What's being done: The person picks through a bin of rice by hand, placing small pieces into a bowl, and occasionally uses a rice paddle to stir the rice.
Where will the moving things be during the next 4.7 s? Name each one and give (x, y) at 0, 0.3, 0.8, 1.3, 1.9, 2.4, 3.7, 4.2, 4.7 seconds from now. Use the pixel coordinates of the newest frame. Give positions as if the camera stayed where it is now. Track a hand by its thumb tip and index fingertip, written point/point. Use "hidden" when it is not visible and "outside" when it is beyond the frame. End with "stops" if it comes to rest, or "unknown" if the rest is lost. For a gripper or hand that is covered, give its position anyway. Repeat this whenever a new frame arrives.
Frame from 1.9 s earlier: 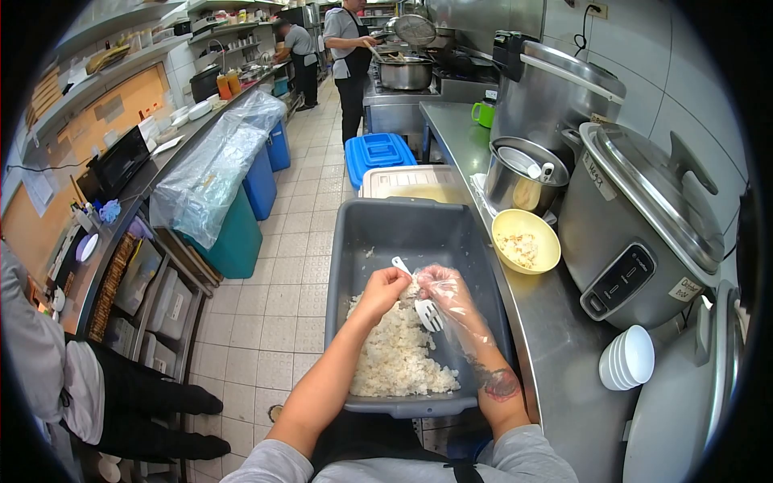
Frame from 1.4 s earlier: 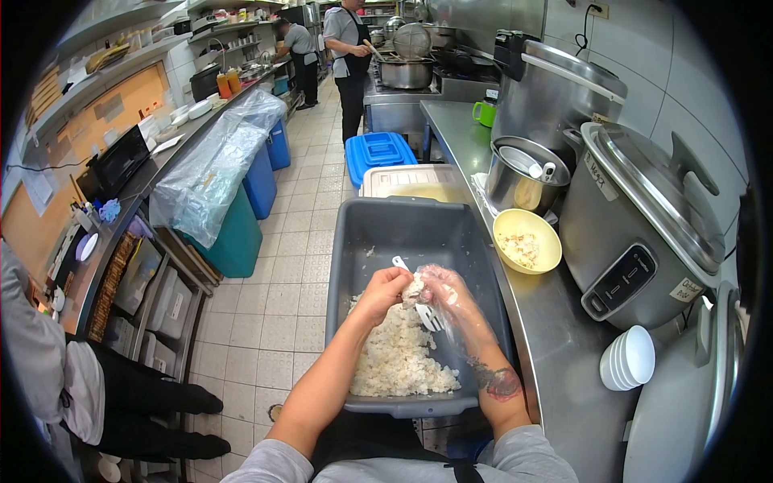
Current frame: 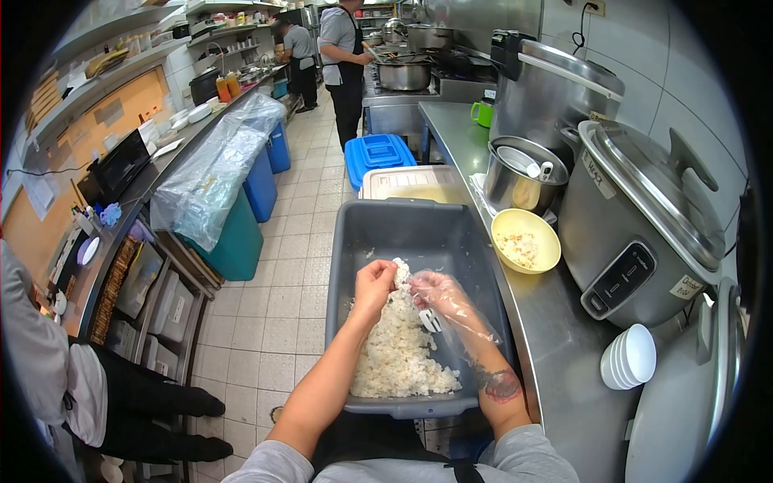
right hand: (412, 282)/(410, 286) (404, 295)/(406, 294) (412, 293)/(408, 295) (419, 289)/(411, 292) (421, 293)/(416, 286) (417, 329)/(411, 307) (422, 339)/(417, 325) stops

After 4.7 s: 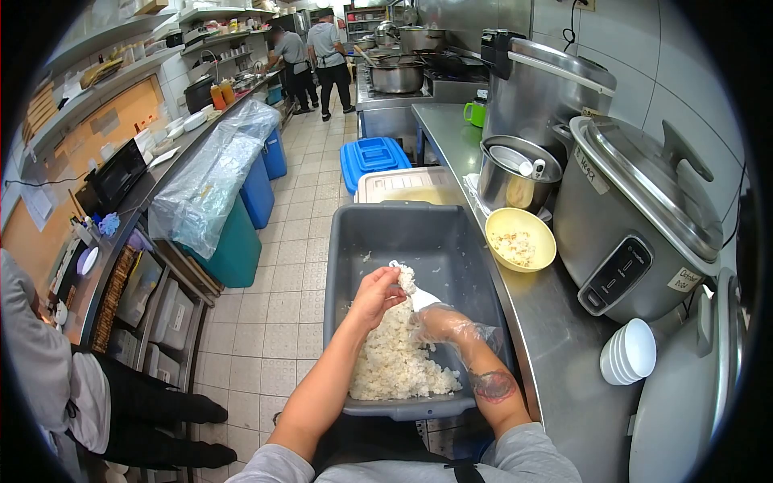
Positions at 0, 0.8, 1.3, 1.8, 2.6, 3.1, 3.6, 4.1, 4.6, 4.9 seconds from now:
white clump of rice: (406, 280) (406, 294) (514, 225) hidden hidden hidden hidden hidden hidden hidden
left hand: (398, 268)/(400, 275) (404, 282)/(400, 282) (519, 233)/(517, 219) (538, 257)/(536, 227) (389, 276)/(386, 277) (386, 286)/(383, 283) (387, 289)/(386, 286) (392, 296)/(390, 291) stops
right hand: (423, 338)/(418, 330) (422, 335)/(420, 327) (414, 322)/(406, 307) (410, 320)/(405, 310) (391, 368)/(375, 338) (398, 383)/(383, 375) (392, 338)/(397, 332) (402, 342)/(399, 336) (385, 364)/(382, 354) (394, 361)/(394, 350)

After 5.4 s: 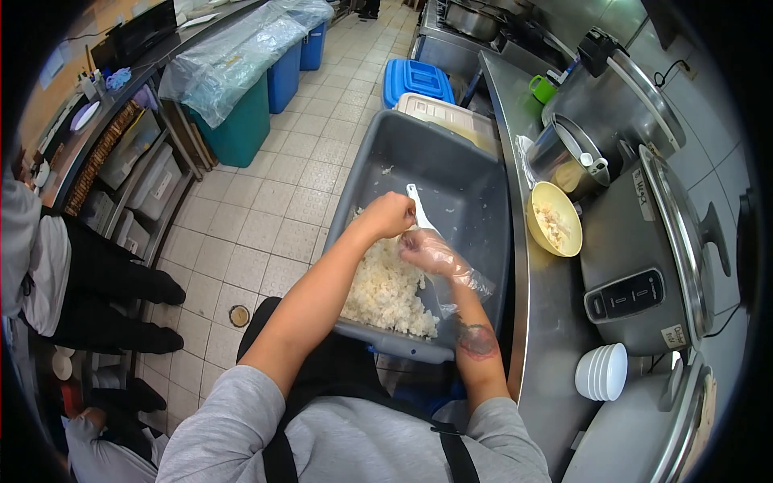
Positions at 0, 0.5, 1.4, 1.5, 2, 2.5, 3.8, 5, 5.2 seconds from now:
small pale food bit: (405, 239) (410, 231) (420, 217) stops
right hand: (405, 253)/(407, 249) (407, 245)/(409, 243) (422, 228)/(420, 219) (426, 225)/(424, 217) (430, 224)/(429, 218) (427, 228)/(425, 222) (432, 215)/(430, 211) (434, 205)/(425, 212) (433, 207)/(425, 214)

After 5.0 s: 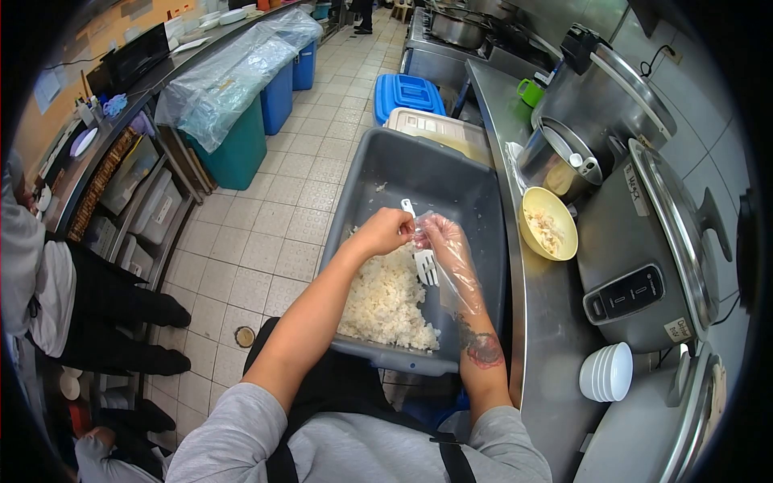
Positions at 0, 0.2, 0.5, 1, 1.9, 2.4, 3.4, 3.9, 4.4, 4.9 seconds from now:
left hand: (407, 237)/(407, 231) (408, 236)/(407, 231) (410, 231)/(409, 228) (407, 229)/(412, 227) (408, 243)/(410, 235) (410, 240)/(410, 234) (409, 258)/(408, 259) (411, 224)/(406, 223) stops

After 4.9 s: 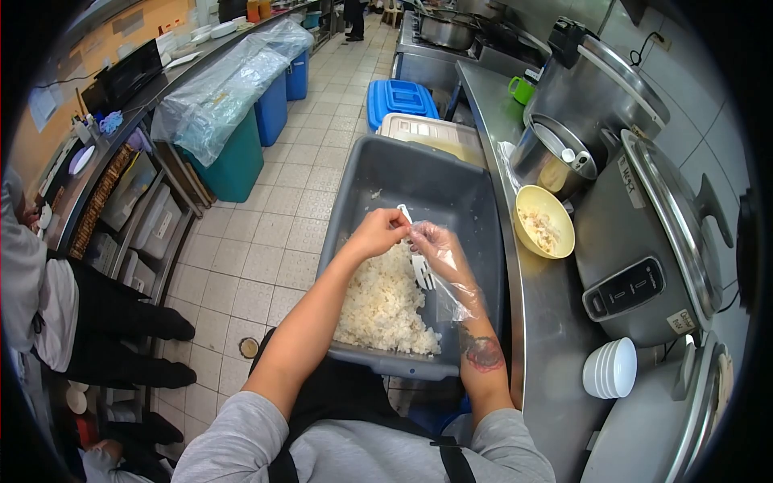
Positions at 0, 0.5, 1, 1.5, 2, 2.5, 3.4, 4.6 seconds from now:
right hand: (412, 234)/(409, 239) (406, 239)/(408, 233) (411, 235)/(414, 233) (419, 233)/(419, 233) (428, 224)/(426, 225) (426, 227)/(422, 224) (421, 229)/(420, 229) (417, 230)/(417, 235)

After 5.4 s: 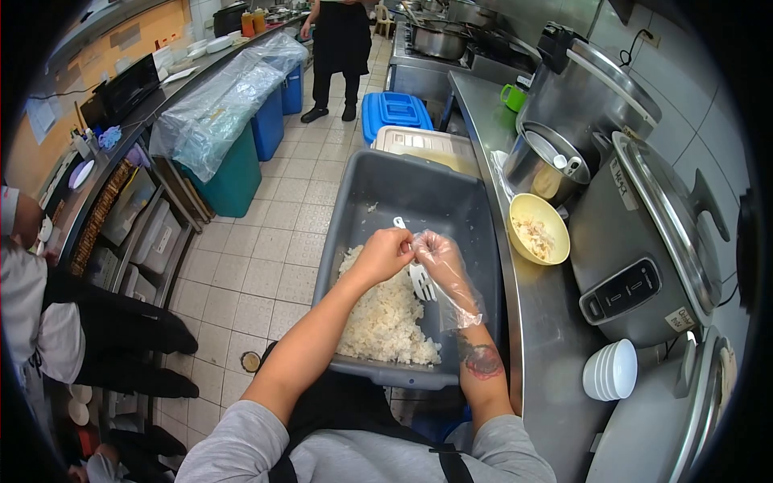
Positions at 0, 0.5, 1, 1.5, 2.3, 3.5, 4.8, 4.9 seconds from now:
small pale food bit: (412, 245) (412, 243) (413, 243) (411, 242) (417, 240) (417, 242) (398, 233) (397, 231)
left hand: (412, 253)/(409, 246) (409, 250)/(408, 242) (408, 250)/(411, 241) (409, 250)/(409, 244) (417, 253)/(423, 233) (412, 249)/(418, 238) (399, 239)/(401, 230) (398, 238)/(398, 229)
right hand: (415, 243)/(416, 251) (420, 239)/(422, 249) (423, 235)/(419, 239) (413, 243)/(411, 251) (419, 241)/(414, 244) (421, 234)/(420, 242) (411, 292)/(415, 277) (406, 293)/(411, 281)

